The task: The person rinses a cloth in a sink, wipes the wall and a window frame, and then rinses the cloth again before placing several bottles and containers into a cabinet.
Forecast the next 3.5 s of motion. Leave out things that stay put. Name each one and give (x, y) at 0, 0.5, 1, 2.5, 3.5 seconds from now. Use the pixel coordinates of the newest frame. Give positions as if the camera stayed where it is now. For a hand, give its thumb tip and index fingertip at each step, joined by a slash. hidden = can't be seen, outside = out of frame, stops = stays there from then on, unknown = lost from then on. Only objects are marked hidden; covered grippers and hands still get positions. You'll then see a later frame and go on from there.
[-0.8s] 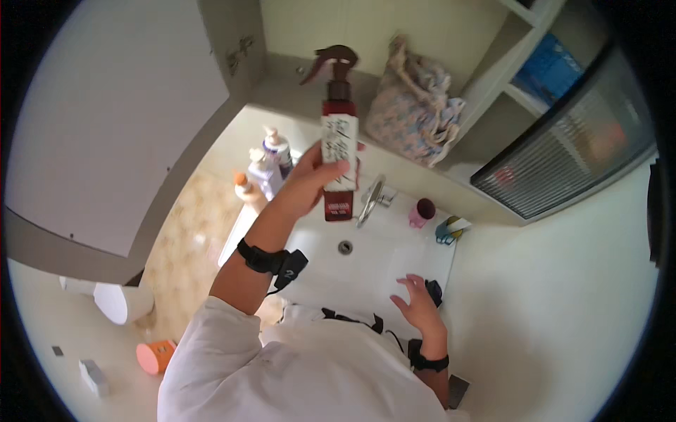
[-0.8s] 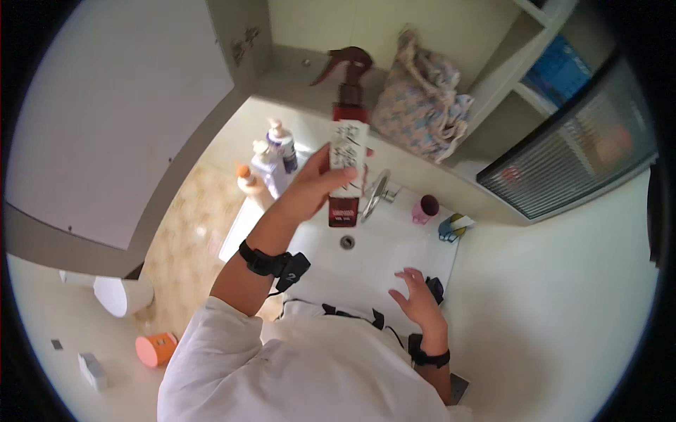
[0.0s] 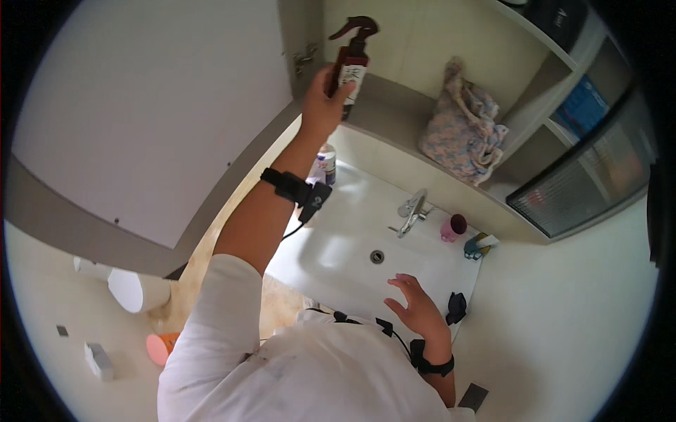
dark red spray bottle: (351, 74) (350, 56) (357, 61) stops
small dark cloth: (456, 307) (456, 307) (456, 307) (414, 377) (417, 410)
left hand: (354, 83)/(339, 68) (358, 82)/(336, 68) (326, 270)/(331, 266) (153, 263)/(165, 243) (369, 320)/(360, 326)
right hand: (389, 302)/(394, 283) (408, 330)/(419, 319) (432, 329)/(440, 319) (408, 380)/(429, 375) (406, 411)/(430, 407)

